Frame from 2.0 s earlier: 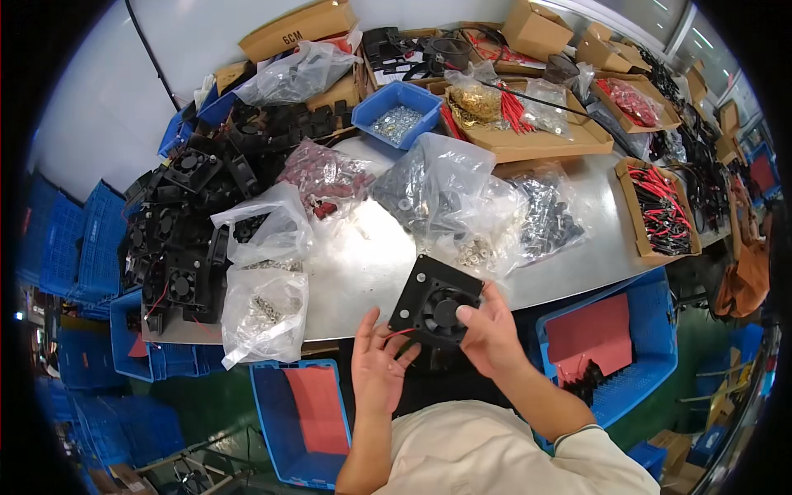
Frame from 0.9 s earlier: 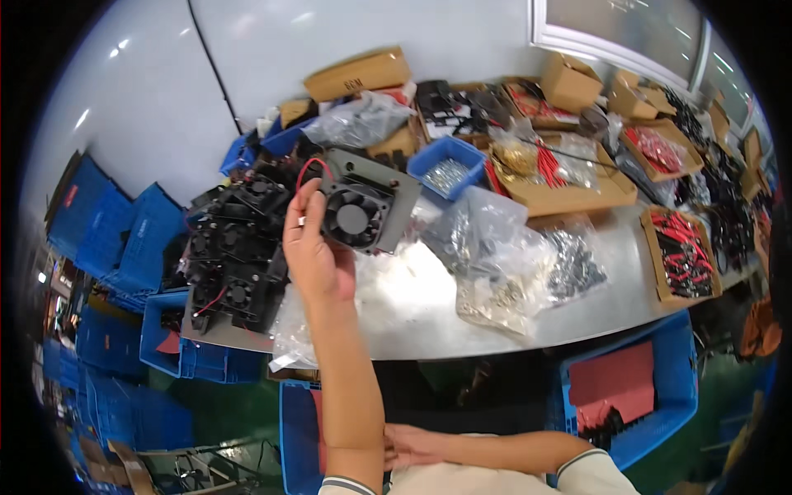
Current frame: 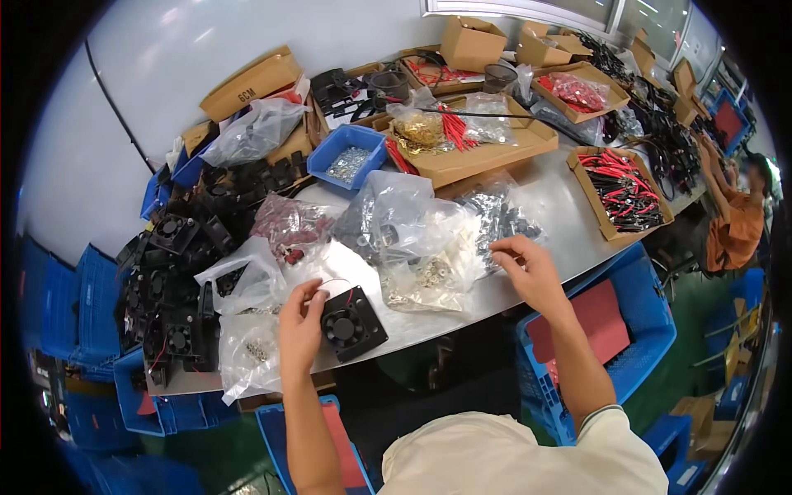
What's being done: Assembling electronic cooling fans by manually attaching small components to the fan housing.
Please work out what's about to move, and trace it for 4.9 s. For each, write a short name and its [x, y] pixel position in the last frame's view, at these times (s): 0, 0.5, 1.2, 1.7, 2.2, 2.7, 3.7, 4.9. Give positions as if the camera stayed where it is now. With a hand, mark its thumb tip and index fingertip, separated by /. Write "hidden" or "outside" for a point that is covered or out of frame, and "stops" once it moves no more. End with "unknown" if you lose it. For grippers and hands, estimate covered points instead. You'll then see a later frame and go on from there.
left hand: [325, 299]/[325, 287] [116, 174]/[131, 133] [240, 264]/[243, 239] [301, 318]/[304, 307] [323, 335]/[325, 325] [251, 325]/[250, 309] [235, 312]/[238, 298] [481, 422]/[485, 409]
right hand: [497, 260]/[492, 253] [334, 467]/[336, 488] [346, 396]/[336, 431] [359, 399]/[355, 420] [369, 444]/[343, 428] [372, 469]/[353, 458] [408, 470]/[409, 476] [481, 239]/[482, 229]

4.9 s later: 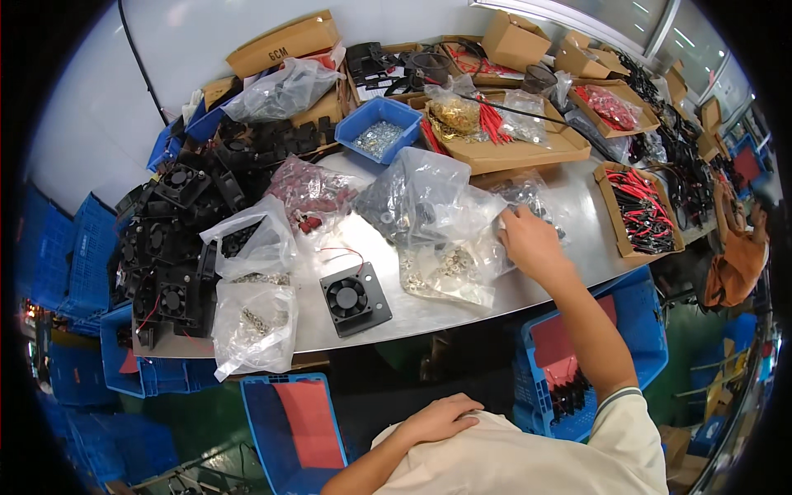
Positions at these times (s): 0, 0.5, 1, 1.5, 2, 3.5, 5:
metal terminal post with black head: hidden hidden hidden hidden [468, 308] [359, 286] [79, 150]
left hand: [476, 420]/[481, 408] [479, 425]/[487, 413] [477, 424]/[486, 406] [475, 415]/[488, 400] [448, 355]/[453, 335] [336, 301]/[332, 264] [65, 206]/[71, 150]
right hand: [503, 236]/[505, 226] [507, 214]/[511, 196] [509, 214]/[513, 196] [534, 220]/[535, 210] [471, 310]/[462, 291] [368, 435]/[362, 443] [351, 452]/[337, 479]

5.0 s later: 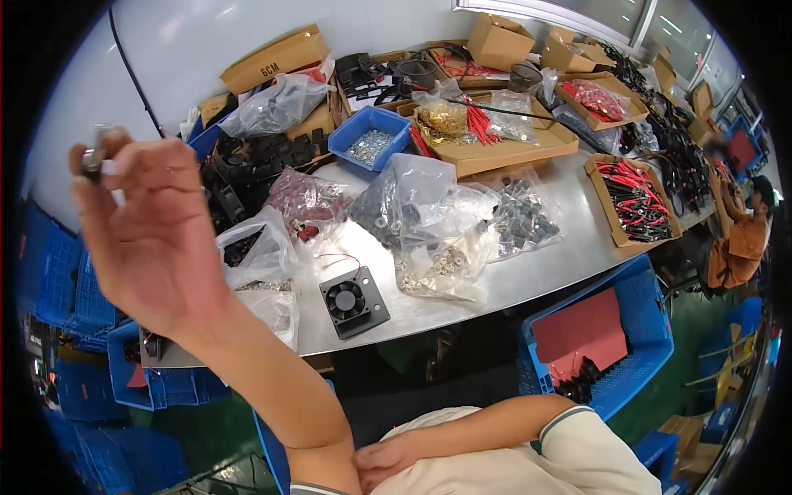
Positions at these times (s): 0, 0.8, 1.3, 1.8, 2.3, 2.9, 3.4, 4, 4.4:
metal terminal post with black head: [95, 156] [135, 194] [366, 316] [408, 326] [419, 328] [418, 331] [422, 330] [446, 355] [428, 349]
left hand: [83, 206]/[88, 156] [120, 230]/[120, 194] [357, 323]/[351, 308] [404, 336]/[395, 319] [410, 333]/[405, 316] [415, 338]/[411, 322] [421, 340]/[416, 323] [434, 363]/[434, 348] [417, 356]/[416, 340]
right hand: [355, 451]/[342, 479] [352, 434]/[333, 441] [435, 373]/[418, 356] [428, 312]/[417, 305] [430, 332]/[423, 320] [432, 331]/[427, 323] [435, 335]/[432, 325] [429, 213]/[414, 201] [438, 225]/[410, 207]

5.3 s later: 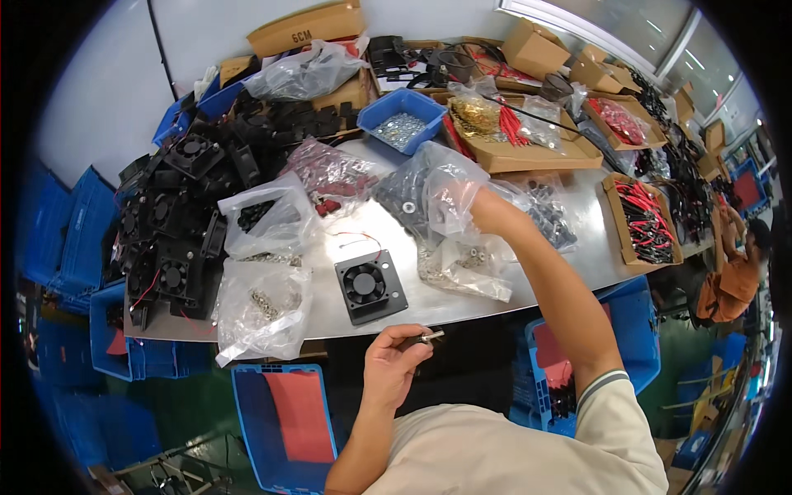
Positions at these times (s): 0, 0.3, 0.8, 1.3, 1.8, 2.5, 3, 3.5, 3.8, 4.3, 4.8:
metal terminal post with black head: [428, 338] [425, 327] [439, 330] [436, 330] [435, 332] [433, 346] [423, 339] [435, 331] [442, 330] [436, 332] [435, 330]
small black plastic cap: hidden hidden hidden hidden hidden hidden hidden [499, 288] [476, 305] [448, 322] [448, 318]
left hand: [422, 348]/[416, 330] [419, 341]/[413, 321] [435, 336]/[432, 321] [432, 334]/[429, 320] [432, 340]/[428, 323] [420, 355]/[417, 341] [410, 347]/[407, 337] [424, 337]/[422, 327] [431, 338]/[429, 323] [427, 340]/[426, 327] [424, 338]/[424, 326]
right hand: [460, 219]/[440, 198] [500, 233]/[494, 212] [454, 334]/[449, 323] [453, 336]/[449, 326] [450, 339]/[446, 328] [443, 210]/[432, 200] [454, 194]/[440, 180] [513, 284]/[499, 276] [490, 304]/[478, 292] [456, 331]/[447, 317] [461, 318]/[448, 311]

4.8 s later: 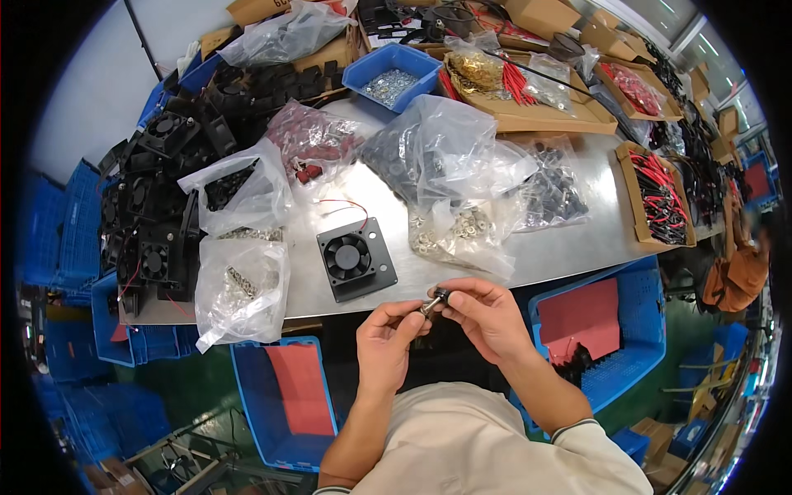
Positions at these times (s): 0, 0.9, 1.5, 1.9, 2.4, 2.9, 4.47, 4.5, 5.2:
metal terminal post with black head: [428, 307] [451, 304] [424, 286] [385, 276] [392, 268] stops
small black plastic cap: [442, 295] [447, 306] [423, 286] hidden hidden hidden hidden hidden hidden
left hand: [415, 315]/[416, 302] [423, 321]/[418, 297] [366, 299]/[350, 243] [367, 297]/[350, 248] [370, 289]/[361, 244] stops
right hand: [456, 295]/[442, 287] [448, 320]/[442, 293] [425, 295]/[421, 273] [407, 286]/[399, 262] [413, 278]/[408, 244] [416, 249]/[395, 226] [404, 252]/[396, 238] [409, 257]/[401, 243] [391, 261]/[389, 257]

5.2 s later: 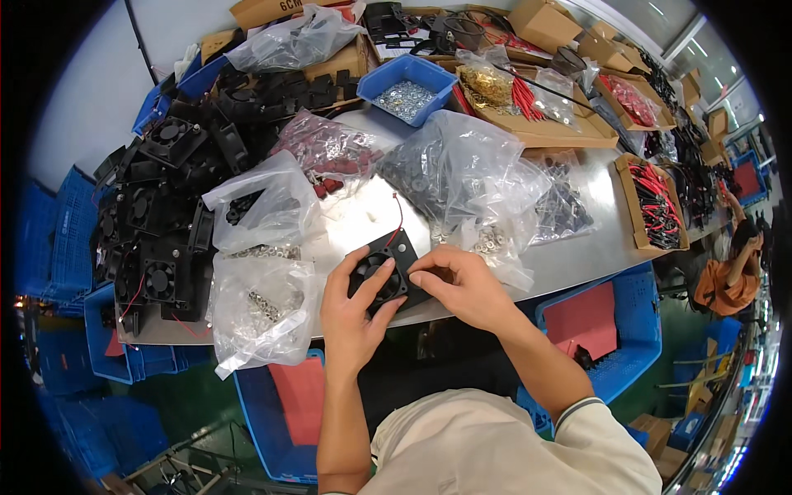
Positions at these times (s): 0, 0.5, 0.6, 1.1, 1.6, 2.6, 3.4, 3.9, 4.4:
right hand: [417, 277]/[413, 272] [434, 262]/[425, 254] [430, 269]/[423, 262] [421, 279]/[422, 267] [463, 275]/[454, 265] [477, 249]/[468, 235] [463, 275]/[457, 250] [430, 292]/[426, 271] [366, 332]/[349, 313]

